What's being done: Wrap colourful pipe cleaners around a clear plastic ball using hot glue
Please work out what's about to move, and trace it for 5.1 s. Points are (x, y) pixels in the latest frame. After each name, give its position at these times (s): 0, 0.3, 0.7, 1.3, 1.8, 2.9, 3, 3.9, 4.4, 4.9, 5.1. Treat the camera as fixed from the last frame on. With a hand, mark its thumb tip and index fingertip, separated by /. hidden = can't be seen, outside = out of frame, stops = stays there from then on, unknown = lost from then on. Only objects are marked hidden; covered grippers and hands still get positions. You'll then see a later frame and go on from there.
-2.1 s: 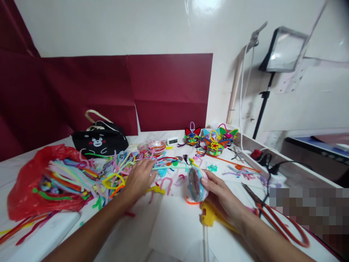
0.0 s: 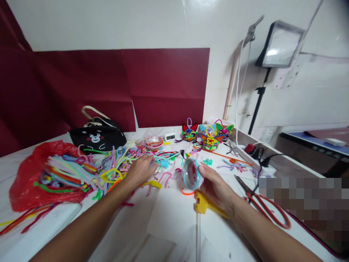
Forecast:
plastic half-ball wrapped in pipe cleaners: (192, 174) (191, 176) (193, 174) (196, 170) (194, 171) (192, 173) (192, 174) (192, 179) (191, 180) stops
clear plastic half-ball: hidden hidden (152, 160) (171, 185) (174, 203) stops
left hand: (155, 164)/(154, 162) (162, 173)/(156, 167) (153, 151)/(157, 156) (174, 201)/(176, 174) (174, 222)/(180, 187) (169, 187)/(173, 183) (167, 186)/(171, 180) (171, 176)/(175, 165) (163, 169)/(163, 162) (162, 178)/(164, 173) (163, 178)/(167, 173)
right hand: (196, 167)/(193, 169) (195, 169)/(191, 168) (197, 167)/(192, 167) (200, 164)/(195, 163) (198, 166)/(192, 165) (195, 170)/(191, 166) (194, 171)/(191, 166) (192, 176)/(188, 169) (191, 179)/(186, 169) (189, 182)/(186, 172) (190, 182)/(186, 172)

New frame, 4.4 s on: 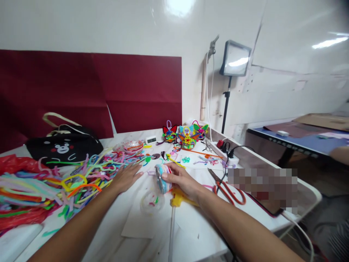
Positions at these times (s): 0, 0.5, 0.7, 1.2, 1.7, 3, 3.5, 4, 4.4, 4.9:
plastic half-ball wrapped in pipe cleaners: (163, 178) (162, 180) (163, 179) (160, 181) (158, 183) (147, 174) (148, 175) (149, 176) stops
yellow-faced pipe cleaner animal ornament: (188, 140) (188, 140) (188, 140) (188, 140) (188, 140) (188, 138) (189, 138) (195, 134) (194, 134) hidden
left hand: (143, 173)/(143, 166) (141, 183)/(144, 177) (142, 181)/(146, 177) (153, 189)/(151, 168) (160, 199)/(154, 168) (150, 180)/(141, 165) (151, 181)/(142, 166) (152, 183)/(143, 166) (153, 184)/(145, 167) (154, 186)/(145, 168)
right hand: (160, 177)/(160, 169) (159, 180)/(159, 171) (159, 179)/(160, 171) (156, 183)/(159, 170) (150, 193)/(156, 170) (183, 145)/(196, 142) (190, 144)/(194, 143) (194, 141)/(198, 140) (195, 140)/(198, 139) unknown

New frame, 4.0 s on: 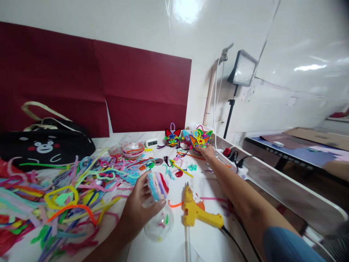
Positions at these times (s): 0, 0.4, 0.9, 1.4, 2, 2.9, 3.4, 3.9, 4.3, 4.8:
yellow-faced pipe cleaner animal ornament: (200, 140) (200, 140) hidden hidden (186, 140) stops

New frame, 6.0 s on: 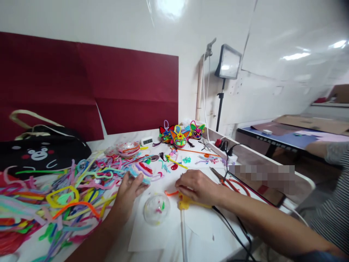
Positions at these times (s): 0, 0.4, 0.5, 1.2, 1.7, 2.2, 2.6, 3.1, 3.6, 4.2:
left hand: (145, 174)/(140, 172) (136, 172)/(144, 173) (135, 172)/(145, 172) (132, 170)/(144, 170) (134, 171)/(146, 171) (136, 173)/(145, 173) (138, 172)/(143, 174) stops
right hand: (178, 188)/(177, 191) (184, 189)/(181, 191) (184, 192)/(181, 193) (183, 200)/(181, 202) stops

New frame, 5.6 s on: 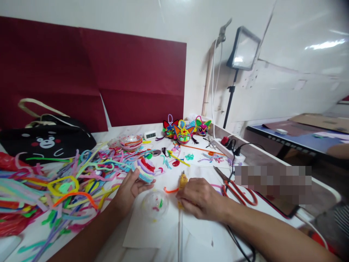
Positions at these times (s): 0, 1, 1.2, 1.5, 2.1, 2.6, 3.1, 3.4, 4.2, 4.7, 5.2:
plastic half-ball wrapped in pipe cleaners: (145, 170) (149, 174) (154, 177) (167, 192) (178, 191) (182, 174) (179, 174) (183, 170) (181, 175) (179, 170) (162, 163)
left hand: (143, 169)/(145, 171) (148, 177)/(149, 168) (155, 186)/(151, 166) (171, 216)/(161, 174) (167, 214)/(162, 173) (141, 173)/(142, 167) (147, 178)/(147, 174) (140, 174)/(141, 171) (156, 226)/(161, 196) (153, 228)/(160, 196) (156, 208)/(159, 190)
right hand: (181, 200)/(179, 203) (181, 202)/(178, 205) (182, 197)/(177, 196) (178, 209)/(173, 180) (179, 206)/(175, 172) (182, 189)/(181, 160) (178, 188)/(178, 160) (182, 185)/(182, 157) (181, 191)/(181, 159) (180, 184)/(178, 158) (163, 178)/(160, 156)

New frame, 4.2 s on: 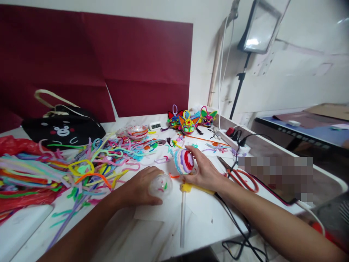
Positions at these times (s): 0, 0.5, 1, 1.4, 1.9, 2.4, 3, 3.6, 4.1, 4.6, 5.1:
plastic half-ball wrapped in pipe cleaners: (184, 162) (182, 157) (166, 152) (165, 148) (161, 145) (162, 148) stops
short pink pipe cleaner: (161, 159) (161, 159) (161, 159) (161, 159) (161, 159) (157, 164) (162, 168) (164, 169) (171, 165) stops
long pale pipe cleaner: hidden hidden hidden hidden hidden hidden hidden hidden hidden (121, 152) (124, 143)
left hand: (161, 204)/(165, 180) (159, 205)/(164, 180) (161, 189)/(163, 175) (158, 173)/(161, 167) (155, 171)/(157, 172) (152, 167)/(160, 166) (157, 168)/(161, 164) (162, 173)/(163, 172) (133, 155)/(138, 153) (120, 157)/(117, 153) (105, 137)/(106, 138)
right hand: (184, 176)/(184, 147) (183, 170)/(182, 147) (167, 165)/(165, 145) (164, 158)/(165, 141) (160, 156)/(161, 140) (168, 162)/(166, 153) (170, 167)/(170, 166) (168, 169)/(170, 174) (176, 165)/(174, 167) stops

